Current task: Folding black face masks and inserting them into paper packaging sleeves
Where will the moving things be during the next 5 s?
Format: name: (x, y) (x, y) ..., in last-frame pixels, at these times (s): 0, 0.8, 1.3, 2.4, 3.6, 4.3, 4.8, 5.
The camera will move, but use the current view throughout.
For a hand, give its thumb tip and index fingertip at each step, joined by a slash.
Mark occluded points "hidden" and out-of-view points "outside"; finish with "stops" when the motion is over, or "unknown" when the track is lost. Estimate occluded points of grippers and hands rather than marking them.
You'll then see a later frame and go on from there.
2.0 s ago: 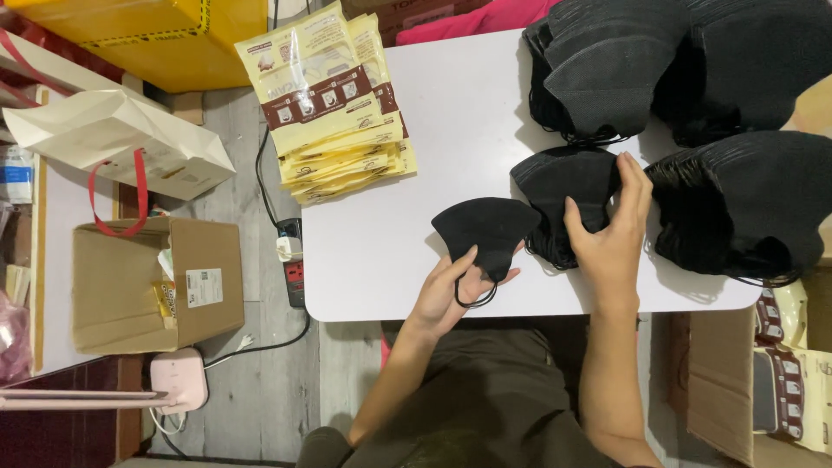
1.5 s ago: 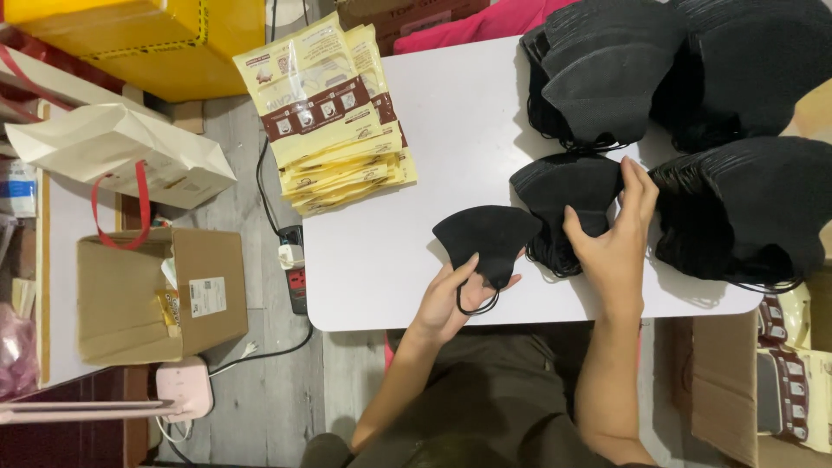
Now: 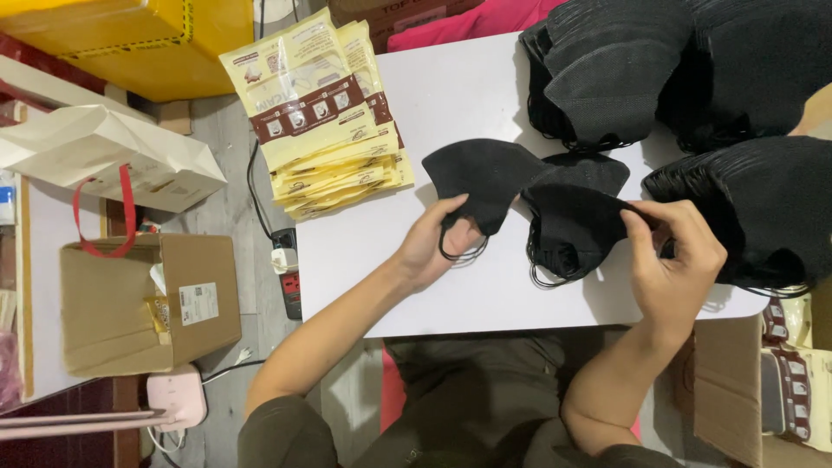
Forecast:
small bunch of black face masks: (482, 178) (473, 175) (473, 174) (485, 187) (499, 224) (500, 223) (503, 228) (505, 228)
black face mask: (577, 225) (584, 232) (575, 245) (500, 291) (507, 220) (507, 219) (509, 224) (510, 226)
left hand: (465, 196)/(495, 185) (475, 201)/(498, 184) (466, 192)/(492, 180) (476, 202)/(491, 194) (476, 223)/(501, 227) (480, 225)/(497, 230) (489, 224)/(509, 231) (489, 226)/(512, 234)
right hand: (630, 207)/(632, 209) (652, 215)/(650, 211) (623, 234)/(632, 230) (545, 273)/(547, 267) (547, 214)/(568, 229) (548, 209)/(573, 204) (551, 214)/(560, 219) (552, 215)/(559, 222)

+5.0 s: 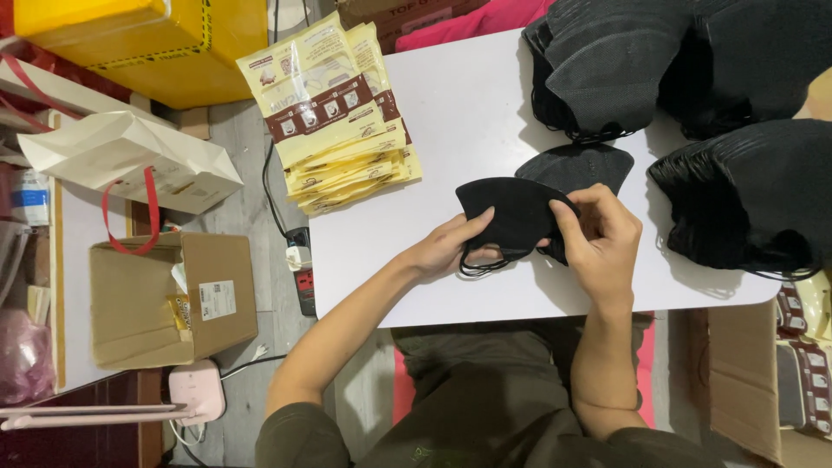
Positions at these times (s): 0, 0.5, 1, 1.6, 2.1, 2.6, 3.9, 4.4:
small bunch of black face masks: (511, 214) (510, 214) (510, 213) (512, 214) (511, 213) (503, 194) (490, 176) (491, 177)
black face mask: (516, 212) (517, 211) (515, 212) (517, 213) (516, 212) (503, 194) hidden hidden
left hand: (495, 212)/(518, 221) (499, 230)/(515, 227) (494, 228)/(501, 237) (518, 233)/(533, 222) (516, 232)/(533, 230) (509, 202)/(529, 201) (492, 187)/(517, 181) (491, 186)/(518, 185)
right hand: (557, 200)/(564, 206) (559, 198)/(566, 207) (554, 207)/(562, 214) (558, 205)/(564, 210) (556, 205)/(562, 210) (592, 191)/(594, 193) (580, 192)/(612, 161) (578, 193)/(613, 155)

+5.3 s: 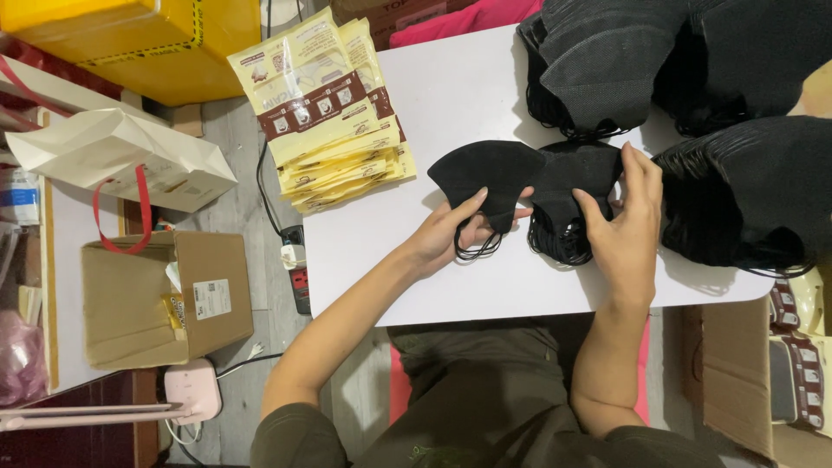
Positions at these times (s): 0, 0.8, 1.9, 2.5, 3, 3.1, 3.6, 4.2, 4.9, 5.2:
black face mask: (575, 179) (575, 180) (576, 184) (580, 199) (596, 213) (599, 212) (593, 214) (562, 224) (537, 239) (536, 239)
right hand: (575, 193)/(622, 145) (575, 193)/(617, 150) (594, 188)/(616, 177) (598, 197)/(645, 159) (637, 201)/(651, 207) (641, 199)/(654, 201) (639, 199)/(642, 211) (603, 219)/(626, 214) (578, 226)/(580, 215) (576, 224)/(578, 213)

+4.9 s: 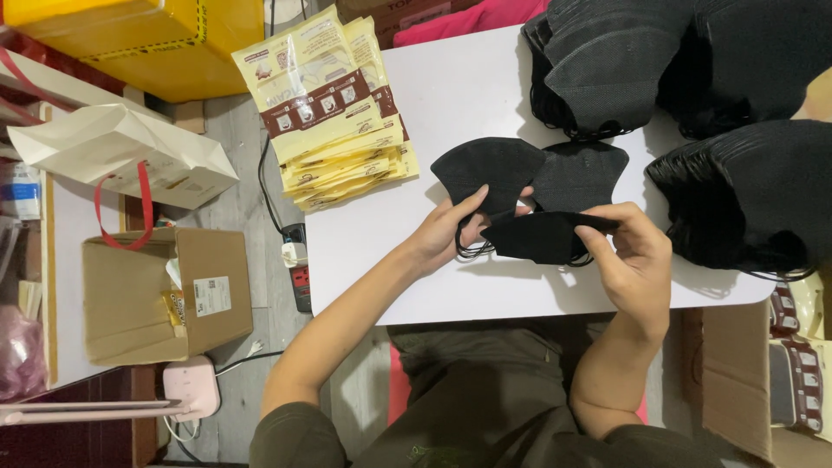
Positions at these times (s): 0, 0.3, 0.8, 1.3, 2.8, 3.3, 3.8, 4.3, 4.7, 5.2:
small bunch of black face masks: (490, 174) (491, 174) (491, 172) (491, 173) (507, 218) (510, 220) (515, 220) (509, 227) stops
black face mask: (542, 237) (542, 237) (545, 228) (543, 229) (514, 217) (514, 225) (519, 221) (510, 229) stops
left hand: (489, 187)/(508, 177) (487, 190)/(504, 179) (486, 191)/(502, 181) (489, 190)/(505, 177) (503, 243)/(513, 229) (497, 244)/(505, 232) (493, 260)/(521, 242) (500, 227)/(520, 220) (498, 219)/(515, 218) (499, 213)/(517, 215)
right hand: (582, 225)/(584, 214) (580, 223)/(582, 212) (584, 215)/(589, 204) (584, 213)/(584, 205) (557, 206)/(576, 209) (551, 208)/(601, 166) (552, 208)/(599, 171) (545, 216)/(577, 183) (540, 222)/(567, 189) (538, 220)/(553, 193)

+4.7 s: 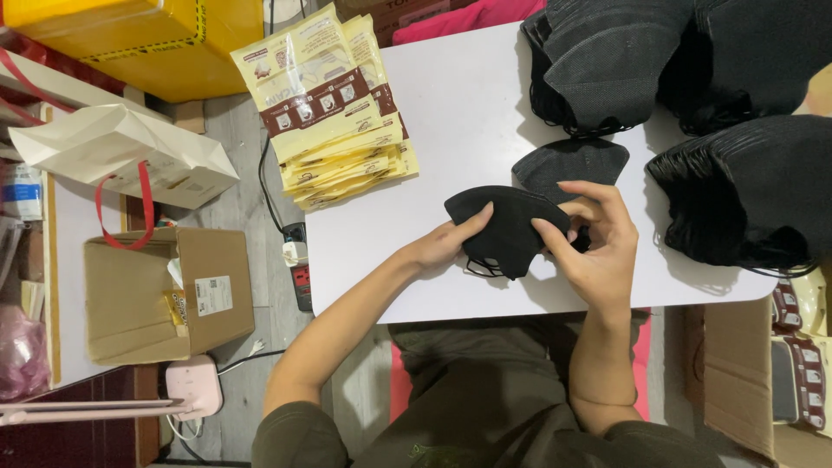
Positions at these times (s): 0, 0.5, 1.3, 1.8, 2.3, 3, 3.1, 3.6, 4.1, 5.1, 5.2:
small bunch of black face masks: (507, 226) (508, 225) (512, 216) (512, 214) (512, 214) (517, 210) (517, 209) (518, 208) (514, 197) (488, 166) (487, 166)
black face mask: (507, 227) (508, 225) (513, 216) (515, 214) (515, 214) (518, 210) (518, 209) (519, 208) (514, 197) hidden hidden
left hand: (495, 215)/(514, 215) (497, 209)/(515, 212) (508, 232)/(523, 215) (512, 230)/(528, 218) (502, 218)/(523, 211) (520, 239)/(542, 237) (519, 235)/(541, 236) (522, 249)/(539, 240) (520, 223)/(540, 223) (492, 190)/(512, 185) (492, 189)/(514, 186)
right hand: (538, 218)/(565, 185) (536, 217)/(550, 189) (545, 207)/(556, 192) (545, 203)/(559, 189) (546, 204)/(560, 187) (553, 200)/(568, 185) (555, 200)/(567, 187) (560, 197)/(572, 191) (577, 191)/(586, 183) (582, 190)/(595, 167) (582, 190)/(597, 164)

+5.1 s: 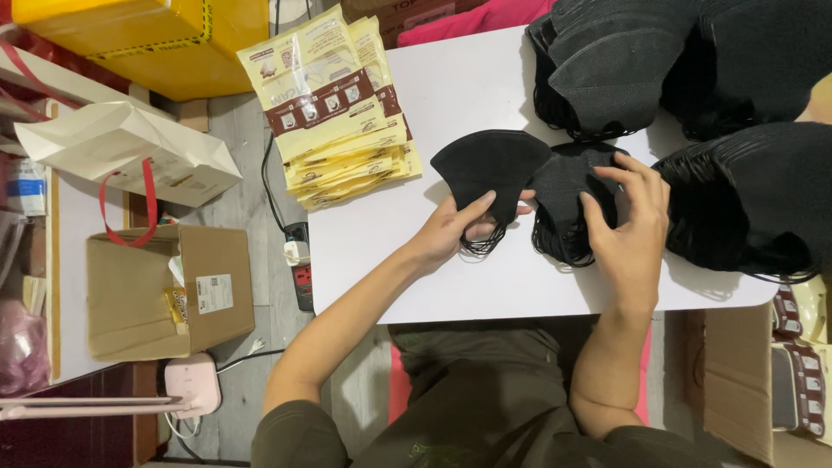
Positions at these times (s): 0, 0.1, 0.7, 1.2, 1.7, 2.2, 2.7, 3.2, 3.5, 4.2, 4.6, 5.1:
black face mask: (576, 182) (576, 182) (576, 182) (576, 182) (576, 182) (576, 182) (582, 183) (585, 185) (586, 184) (586, 194) (578, 204) (586, 216)
right hand: (585, 196)/(599, 173) (584, 196)/(600, 170) (584, 197)/(605, 163) (581, 198)/(608, 162) (581, 198)/(607, 162) (580, 195)/(614, 156) (580, 196)/(612, 157) (579, 195)/(615, 157) (581, 196)/(619, 154) (603, 184)/(626, 170) (602, 189)/(603, 189) (633, 190)/(635, 189)

